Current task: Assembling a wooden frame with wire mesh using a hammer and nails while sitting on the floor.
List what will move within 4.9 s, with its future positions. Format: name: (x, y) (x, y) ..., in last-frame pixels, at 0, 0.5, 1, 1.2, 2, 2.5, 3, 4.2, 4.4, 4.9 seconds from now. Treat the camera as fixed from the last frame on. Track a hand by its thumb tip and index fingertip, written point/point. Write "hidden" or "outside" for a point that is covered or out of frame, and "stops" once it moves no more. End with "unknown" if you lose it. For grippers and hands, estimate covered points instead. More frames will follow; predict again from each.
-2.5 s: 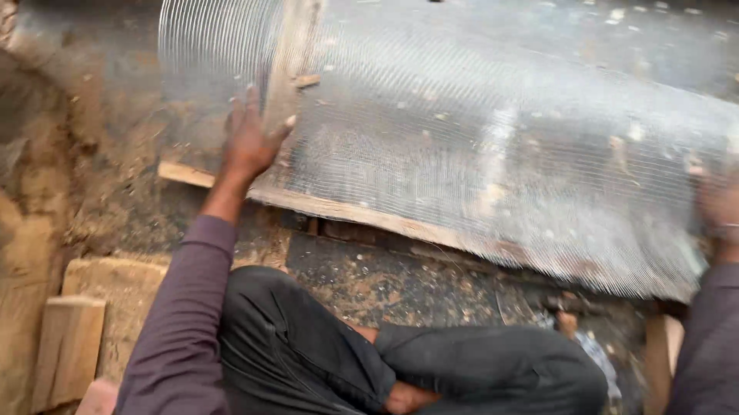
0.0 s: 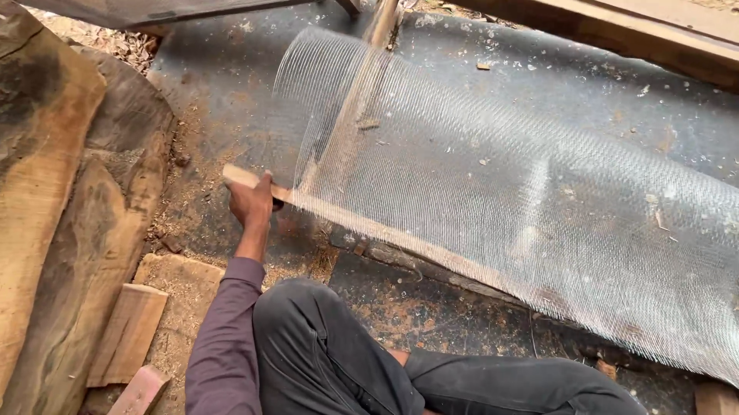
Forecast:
wire mesh roll: (514, 202) (514, 194) (495, 205) (475, 199) (547, 226) (543, 220) (542, 216) (542, 216) (542, 216) (529, 210)
long wooden strip: (497, 279) (503, 285) (460, 263) (459, 254) (543, 286) (539, 277) (530, 271) (530, 271) (530, 271) (521, 266)
small metal nail: hidden hidden hidden hidden hidden hidden hidden (657, 366) (642, 357) hidden
left hand: (271, 176)/(234, 178) (266, 165)/(238, 167) (305, 199)/(274, 184) (382, 288)/(368, 261) (614, 357)/(627, 346) (613, 339)/(631, 328) (615, 342)/(630, 333) (657, 367)/(648, 362) (641, 359)/(631, 352) (622, 353)/(635, 332)

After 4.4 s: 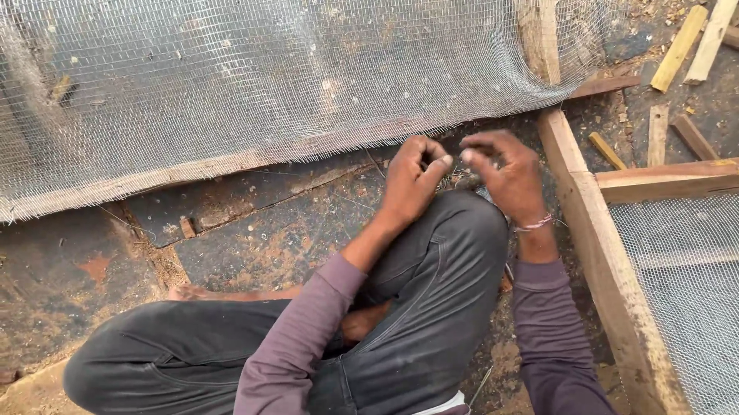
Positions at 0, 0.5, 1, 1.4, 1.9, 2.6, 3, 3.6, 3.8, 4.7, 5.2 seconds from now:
wire mesh roll: (283, 83) (273, 85) (266, 91) (274, 87) (280, 102) (277, 85) (299, 88) (300, 91) (300, 94) (300, 112) (293, 106)
long wooden strip: (321, 145) (316, 147) (307, 155) (312, 157) (309, 163) (308, 155) (312, 157) (311, 154) (313, 155) (315, 168) (309, 169)
left hand: (447, 162)/(440, 160) (438, 164)/(437, 139) (439, 161)/(441, 145) (444, 158)/(445, 143) (444, 156)/(450, 134) (443, 161)/(448, 138) (439, 161)/(446, 138) (449, 138)/(449, 127) (452, 134)/(454, 125) (466, 131)/(468, 115) (466, 125)/(473, 117)
right hand: (468, 156)/(472, 137) (501, 100)/(488, 69) (480, 94)/(518, 21) (536, 61)/(564, 14) (517, 142)/(500, 116) (553, 113)/(562, 95) (541, 100)/(557, 90) (554, 95)/(569, 88) (550, 98)/(563, 93) (542, 104)/(557, 97) (561, 142)/(569, 136)

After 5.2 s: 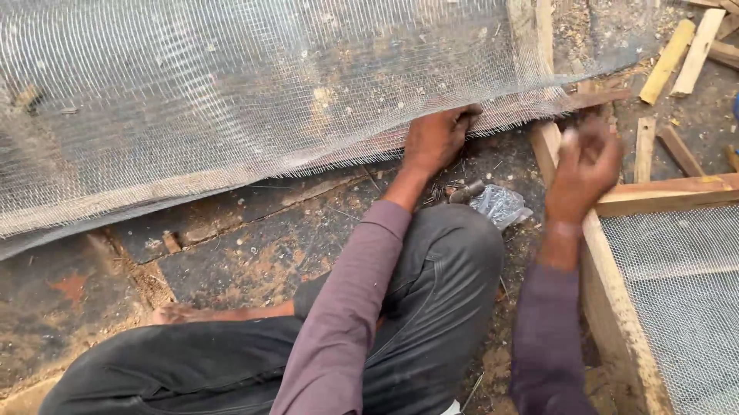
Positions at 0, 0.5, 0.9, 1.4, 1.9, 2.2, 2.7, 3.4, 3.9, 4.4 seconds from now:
wire mesh roll: (294, 90) (304, 87) (305, 85) (312, 87) (308, 89) (304, 99) (309, 96) (311, 99) stops
long wooden strip: (309, 157) (313, 159) (312, 159) (312, 161) (307, 166) (305, 168) (309, 171) stops
wooden-handled hammer: (469, 195) (469, 195) (469, 195) (469, 195) (469, 195) (469, 195) (469, 195) (463, 205) (531, 217) (524, 167)
left hand: (473, 117)/(479, 109) (478, 120)/(482, 113) (478, 122)/(483, 114) (480, 124)/(483, 117) (487, 130)/(491, 120) (495, 126)/(503, 113) (509, 122)/(512, 115) (507, 128)/(511, 118) (512, 133)/(515, 113) (509, 133)/(513, 106)
right hand: (568, 139)/(577, 133) (487, 247)/(497, 241) (524, 201)/(515, 207) (553, 106)/(564, 113) (543, 114)/(555, 117) (537, 117)/(549, 117) (540, 124)/(568, 114) (486, 276)/(495, 254) (519, 263)/(524, 249) (528, 211)/(539, 184)

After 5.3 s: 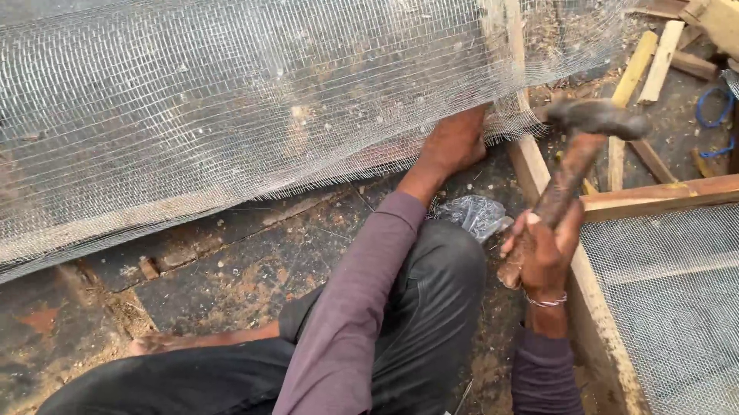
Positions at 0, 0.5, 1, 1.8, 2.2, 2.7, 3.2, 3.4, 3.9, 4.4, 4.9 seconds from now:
wire mesh roll: (289, 101) (285, 102) (289, 87) (291, 91) (289, 91) (292, 86) (291, 97) (296, 99) (297, 98) (290, 99) (297, 97)
wooden-handled hammer: (560, 190) (582, 190) (518, 187) (515, 187) (529, 187) (526, 214) (503, 251) (524, 246) (556, 245) stops
left hand: (477, 133)/(483, 112) (473, 134)/(480, 114) (471, 137)/(480, 109) (475, 137)/(484, 107) (473, 135)/(484, 102) (475, 131)/(485, 102) (482, 128)/(488, 108) (482, 127)/(489, 108) (485, 127)/(488, 114) (489, 135)/(491, 121) (503, 147)/(501, 136)
right hand: (528, 216)/(541, 194) (525, 215)/(538, 189) (499, 210)/(509, 193) (498, 208)/(511, 190) (505, 204)/(513, 194) (492, 214)/(499, 207) (479, 274)/(506, 252) (484, 265)/(517, 249) (482, 172)/(491, 169) (483, 175)/(491, 172) (508, 161)/(518, 155)

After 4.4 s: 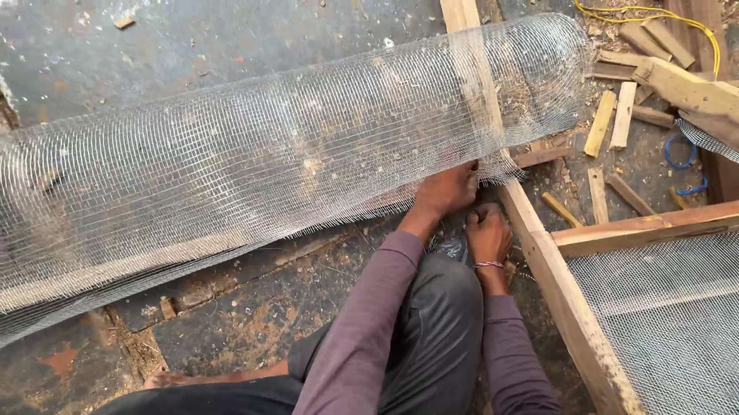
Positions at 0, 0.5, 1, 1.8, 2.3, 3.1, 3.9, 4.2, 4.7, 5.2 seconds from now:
wire mesh roll: (294, 156) (301, 154) (304, 159) (297, 167) (302, 169) (302, 172) (304, 171) (301, 176) (300, 174) (298, 166)
long wooden strip: (289, 228) (291, 231) (295, 232) (291, 243) (295, 244) (294, 245) (293, 243) (294, 248) (293, 247) (289, 241)
wooden-handled hammer: (509, 271) (509, 271) (509, 271) (509, 271) (509, 271) (509, 271) (503, 286) (511, 311) (527, 244) (530, 177)
small metal nail: hidden (492, 198) (490, 190) (494, 182) (496, 181) hidden hidden hidden hidden hidden
left hand: (473, 179)/(475, 166) (486, 189)/(485, 179) (489, 189)/(485, 180) (484, 181)/(488, 174) (486, 180)/(489, 172) (482, 191)/(482, 179) (481, 190)/(487, 175) (483, 190)/(486, 174) (485, 188)/(487, 174) (488, 185)/(490, 171)
right hand: (473, 214)/(481, 212) (493, 202)/(502, 196) (495, 195)/(510, 189) (499, 185)/(506, 183) (499, 181)/(504, 181) (496, 181)/(506, 181) (472, 325)/(497, 316) (487, 351)/(503, 347) (494, 305)/(494, 288) (497, 240)/(498, 234)

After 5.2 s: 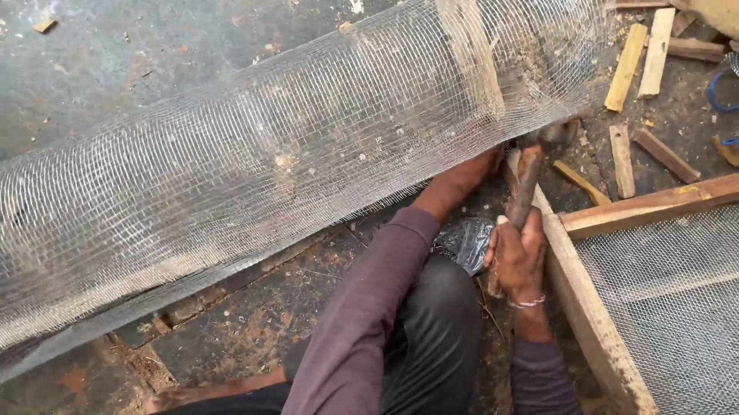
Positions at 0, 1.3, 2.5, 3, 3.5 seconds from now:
long wooden strip: (289, 233) (297, 222) (292, 223) (303, 226) (300, 222)
wooden-handled hammer: (521, 202) (528, 203) (511, 198) (530, 219) (506, 199)
left hand: (500, 150)/(501, 134) (491, 148)/(491, 129) (501, 136)/(495, 112) (502, 122)/(497, 111) (499, 114)/(505, 99)

